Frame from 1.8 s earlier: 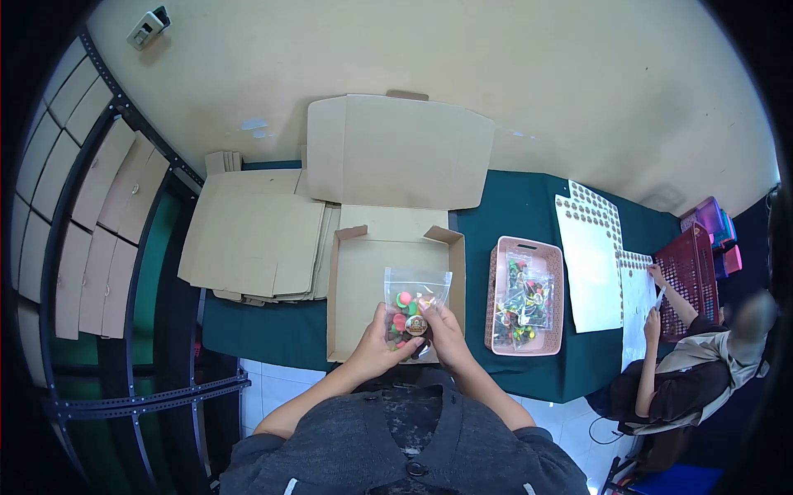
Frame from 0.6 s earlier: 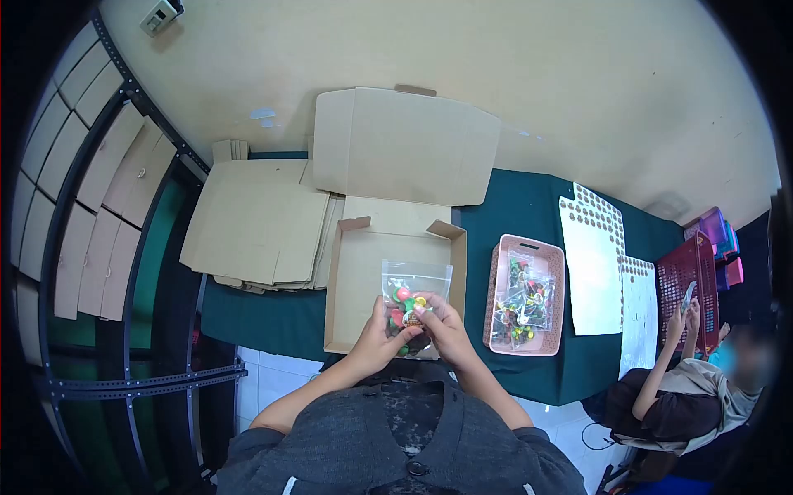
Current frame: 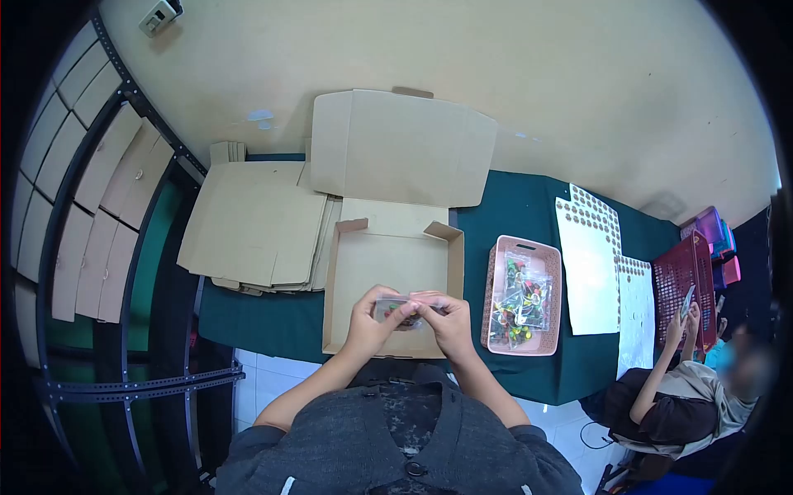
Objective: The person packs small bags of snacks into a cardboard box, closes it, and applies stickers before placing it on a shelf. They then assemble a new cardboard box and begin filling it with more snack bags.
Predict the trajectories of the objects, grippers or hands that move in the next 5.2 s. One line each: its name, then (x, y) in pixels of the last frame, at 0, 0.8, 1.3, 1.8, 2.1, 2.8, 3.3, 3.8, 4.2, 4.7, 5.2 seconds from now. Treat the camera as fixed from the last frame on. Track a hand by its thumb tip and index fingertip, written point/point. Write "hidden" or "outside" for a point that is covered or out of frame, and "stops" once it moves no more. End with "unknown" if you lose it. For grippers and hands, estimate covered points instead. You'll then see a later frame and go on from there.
clear zip bag of colorful snacks: (404, 313) (401, 271) (392, 299) (393, 310) (387, 327) (336, 287) (365, 331) (370, 303) (347, 300) stops
clear zip bag of colorful snacks: (528, 298) (528, 298) (528, 298) (528, 298) (528, 298) (528, 298) (528, 298) (528, 298) (528, 298) (535, 298) (438, 263)
left hand: (411, 313)/(400, 296) (386, 295)/(397, 265) (409, 307)/(400, 293) (395, 300)/(398, 296) (386, 301)/(368, 286) (324, 275)/(312, 234) (362, 275)/(360, 244) (364, 321)/(362, 300) (367, 338)/(365, 316) (367, 335)/(366, 316) (399, 295)/(401, 276)
right hand: (416, 304)/(413, 301) (416, 288)/(417, 263) (407, 284)/(422, 259) (418, 293)/(404, 293) (428, 298)/(404, 299) (429, 292)/(416, 275) (385, 310)/(352, 306) (379, 302)/(383, 303) (409, 293)/(409, 277) (524, 312)/(551, 306) (433, 293)/(441, 277)

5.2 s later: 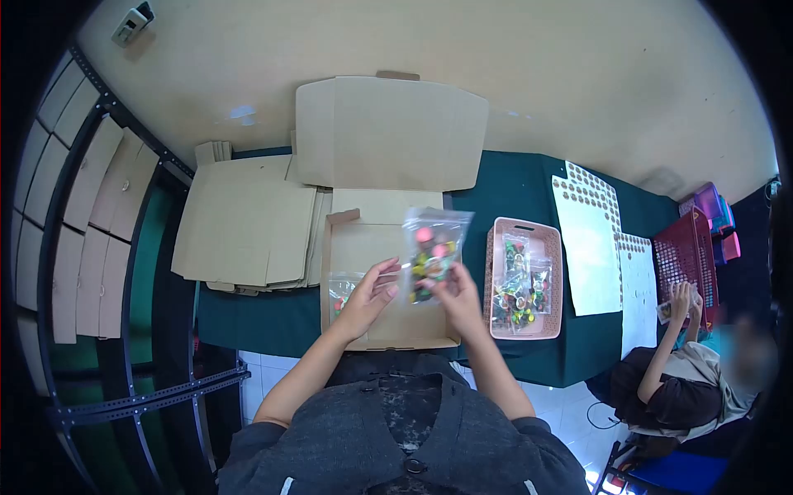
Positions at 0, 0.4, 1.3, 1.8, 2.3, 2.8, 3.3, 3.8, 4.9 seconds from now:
clear zip bag of colorful snacks: (432, 254) (380, 292) (386, 294) (388, 293) (387, 296) (383, 297) (388, 316) (380, 353) (353, 304)
left hand: (394, 288)/(396, 268) (386, 293)/(383, 270) (386, 299)/(385, 270) (401, 317)/(388, 271) (399, 311)/(388, 271) (386, 301)/(382, 270) (407, 331)/(396, 283) (378, 298)/(379, 267) (369, 287)/(381, 284)
right hand: (430, 284)/(438, 266) (391, 299)/(394, 270) (404, 297)/(393, 283) (402, 291)/(393, 283) (406, 289)/(396, 286) (401, 299)/(395, 284) (416, 281)/(415, 275) (410, 300)/(408, 298) (403, 286)/(398, 287)

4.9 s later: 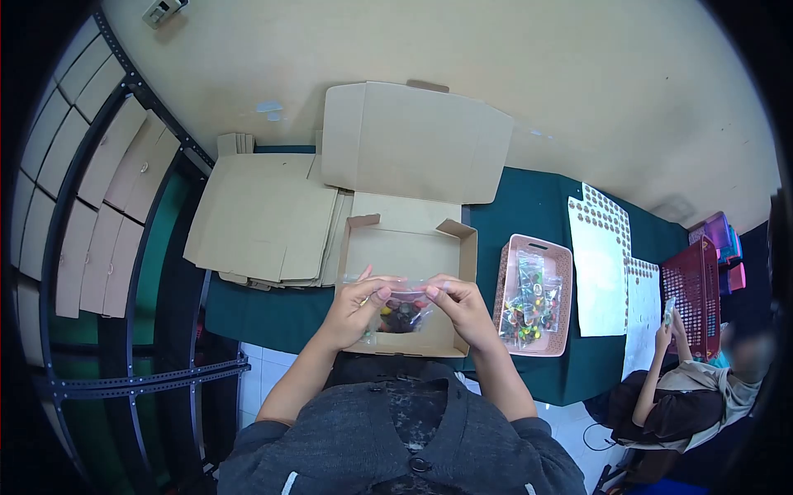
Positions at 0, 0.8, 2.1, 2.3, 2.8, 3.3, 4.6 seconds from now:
clear zip bag of colorful snacks: (401, 308) (418, 292) (382, 313) (380, 313) (371, 302) stops
clear zip bag of colorful snacks: (532, 280) (532, 280) (532, 280) (532, 280) (539, 294) (420, 274) (423, 298)
left hand: (392, 292)/(402, 290) (386, 293)/(381, 260) (363, 312)/(355, 299) (360, 312)/(345, 293) (365, 305)/(362, 285) (410, 287)/(407, 267) (417, 316)/(410, 292)
right hand: (425, 294)/(419, 294) (443, 268)/(437, 269) (406, 310)/(410, 300) (489, 279)/(497, 266) (531, 297)/(546, 294) (431, 289)/(440, 274) (431, 299)/(423, 290)

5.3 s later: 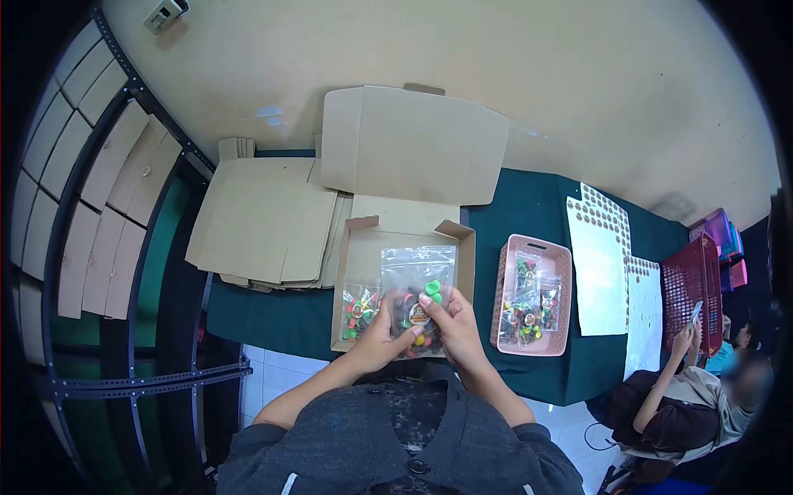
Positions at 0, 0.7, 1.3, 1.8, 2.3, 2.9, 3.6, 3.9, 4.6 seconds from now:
clear zip bag of colorful snacks: (416, 301) (416, 294) (411, 296) (428, 304) (400, 302) (424, 288) (414, 317) (408, 307) (406, 319)
left hand: (417, 326)/(412, 298) (416, 309)/(410, 291) (399, 301)/(401, 290) (425, 338)/(414, 302) (390, 294)/(394, 297) (425, 313)/(423, 282) (403, 304)/(406, 301) (406, 304)/(408, 294) (379, 313)/(394, 280)
right hand: (427, 298)/(423, 290) (427, 298)/(424, 280) (422, 298)/(419, 282) (445, 282)/(436, 280) (426, 306)/(420, 305) (427, 305)/(430, 285) (443, 295)/(431, 301) (425, 298)/(414, 301) (430, 310)/(420, 312)

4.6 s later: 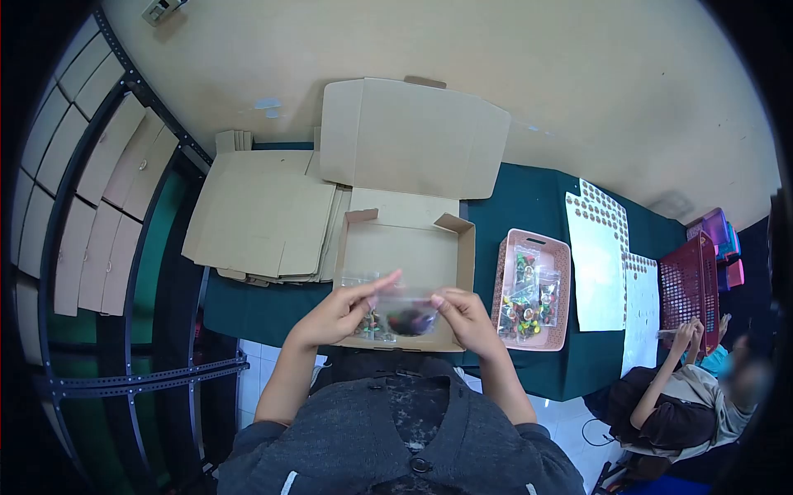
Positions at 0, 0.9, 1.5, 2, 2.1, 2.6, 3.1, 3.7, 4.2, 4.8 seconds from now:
clear zip bag of colorful snacks: (408, 313) (430, 290) (399, 306) (401, 304) (402, 303) (404, 311) stops
clear zip bag of colorful snacks: hidden hidden hidden (529, 300) (529, 300) (529, 300) (538, 291) (393, 281) (403, 291) (414, 299)
left hand: (380, 308)/(395, 274) (381, 296)/(376, 274) (375, 324)/(376, 303) (373, 320)/(375, 298) (374, 321)/(375, 299) (374, 318)/(373, 296) (379, 308)/(382, 290) (393, 284)/(391, 270) (391, 290)/(396, 278) (409, 318)/(405, 290)
right hand: (432, 304)/(421, 306) (429, 290)/(437, 289) (412, 300)/(429, 294) (399, 321)/(400, 324) (398, 322)/(399, 326) (463, 285)/(464, 292) (531, 294)/(549, 290) (405, 288)/(400, 275) (411, 295)/(402, 289) (420, 292)/(412, 281)

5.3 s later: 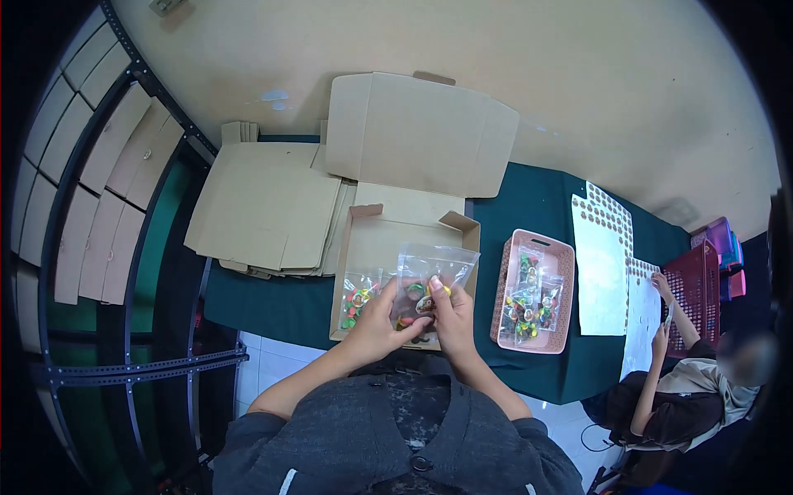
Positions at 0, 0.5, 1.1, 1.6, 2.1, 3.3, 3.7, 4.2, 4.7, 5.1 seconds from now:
clear zip bag of colorful snacks: (428, 295) (414, 297) (417, 293) (398, 317) (419, 280) (424, 295) (407, 276) (452, 305) (431, 304) (430, 305)
left hand: (424, 318)/(418, 282) (407, 291)/(411, 280) (422, 318)/(416, 283) (406, 292)/(403, 292) (415, 307)/(409, 269) (392, 279)/(389, 252) (407, 285)/(408, 265) (408, 332)/(426, 327) (407, 331)/(421, 326) (408, 329)/(429, 322)
right hand: (431, 285)/(422, 278) (423, 294)/(414, 281) (428, 283)/(422, 276) (423, 298)/(414, 293) (428, 293)/(423, 270) (448, 271)/(433, 268) (433, 287)/(434, 267) (457, 301)/(464, 299) (435, 309)/(443, 308) (434, 313)/(445, 320)

